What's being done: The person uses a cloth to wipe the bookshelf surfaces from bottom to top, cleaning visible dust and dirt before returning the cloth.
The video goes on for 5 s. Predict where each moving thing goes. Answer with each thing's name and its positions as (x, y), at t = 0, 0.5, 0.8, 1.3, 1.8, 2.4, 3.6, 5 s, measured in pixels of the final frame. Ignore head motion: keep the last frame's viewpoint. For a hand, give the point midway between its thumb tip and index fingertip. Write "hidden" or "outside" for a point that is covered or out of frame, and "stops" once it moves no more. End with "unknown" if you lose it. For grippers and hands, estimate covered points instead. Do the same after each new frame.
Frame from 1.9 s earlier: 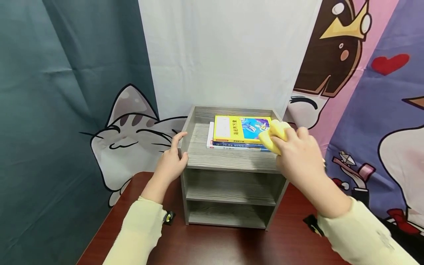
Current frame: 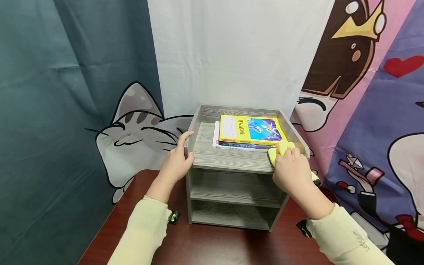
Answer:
yellow and black cloth: (283, 150) (285, 136) (283, 146) (276, 151) (249, 149) (226, 148) (195, 155) (200, 143)
left hand: (191, 142) (190, 142) (190, 142) (190, 141) (189, 137) (184, 122) (191, 122) (190, 124)
right hand: (283, 166) (286, 153) (283, 162) (276, 163) (248, 162) (224, 163) (196, 143) (195, 136)

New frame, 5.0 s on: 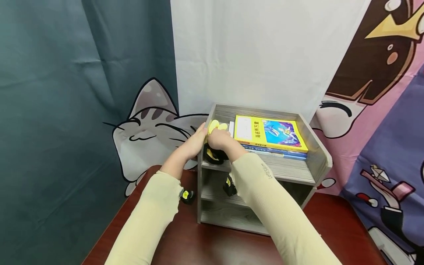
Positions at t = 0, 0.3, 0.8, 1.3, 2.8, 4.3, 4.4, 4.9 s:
yellow and black cloth: (213, 144) (215, 139) (218, 132) (218, 127) (211, 162) (219, 116) (220, 112) hidden
right hand: (209, 137) (211, 134) (212, 124) (217, 116) (205, 154) (220, 105) (221, 102) unknown

